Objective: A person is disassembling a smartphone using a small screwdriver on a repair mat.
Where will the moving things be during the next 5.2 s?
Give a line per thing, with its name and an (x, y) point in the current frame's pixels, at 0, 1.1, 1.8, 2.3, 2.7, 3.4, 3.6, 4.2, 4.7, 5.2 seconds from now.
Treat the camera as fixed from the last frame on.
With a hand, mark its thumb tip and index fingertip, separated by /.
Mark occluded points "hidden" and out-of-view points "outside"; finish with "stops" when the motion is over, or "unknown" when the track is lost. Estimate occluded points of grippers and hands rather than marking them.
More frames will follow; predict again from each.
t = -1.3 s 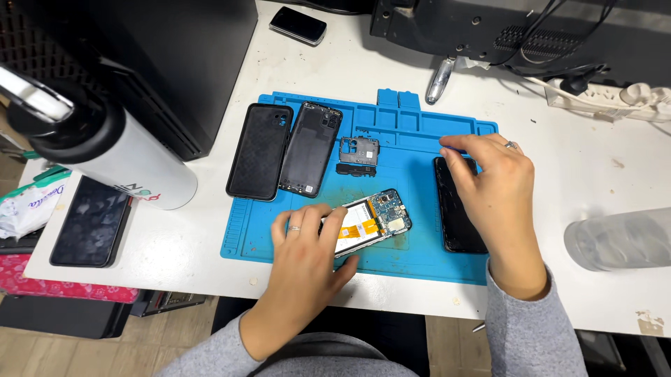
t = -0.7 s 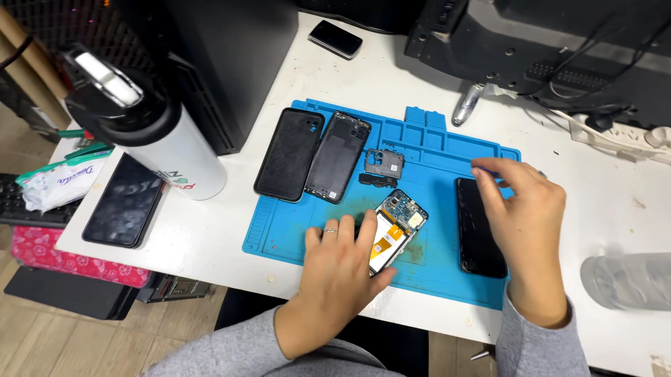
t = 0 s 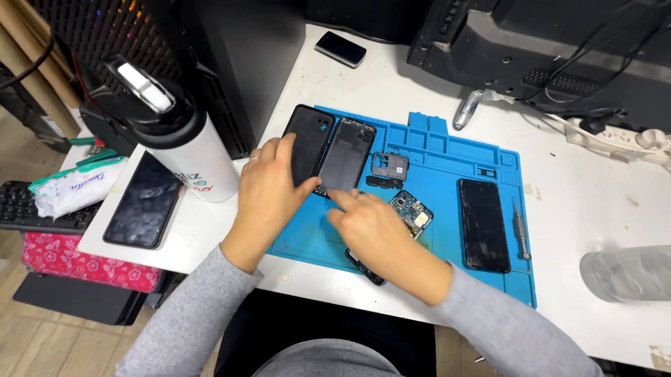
opened smartphone with exposed battery and board: (393, 232) (393, 232) (380, 221) (334, 222) (325, 213) (338, 218) (349, 223) (366, 222) (351, 209) (344, 201)
black phone case: (305, 145) (307, 131) stops
black phone back housing: (346, 157) (350, 140) stops
left hand: (311, 184)/(291, 136) (297, 183)/(305, 152) (362, 278)/(363, 244) (319, 277)/(316, 249) (307, 267)/(304, 240) (309, 267)/(313, 244) (314, 266)/(320, 248) (359, 272)/(341, 205) (310, 225)/(331, 190) (302, 216)/(318, 184)
right hand: (342, 221)/(331, 218) (371, 195)/(354, 188) (397, 285)/(392, 283) (361, 283)/(358, 281) (351, 272)/(346, 269) (422, 263)/(415, 260) (401, 274)/(395, 268) (405, 274)/(396, 271) (408, 269)/(399, 266) (391, 253)/(386, 253)

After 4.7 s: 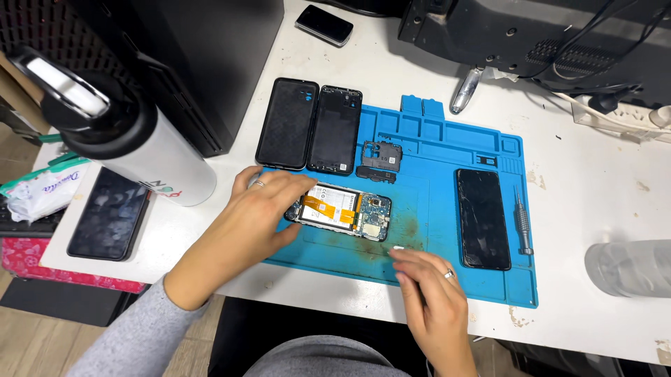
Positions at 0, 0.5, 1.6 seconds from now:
left hand: (294, 227)/(315, 189) (286, 217)/(302, 182) (329, 181)/(339, 166)
right hand: (401, 274)/(391, 271) (383, 257)/(377, 255) (406, 195)/(405, 193)

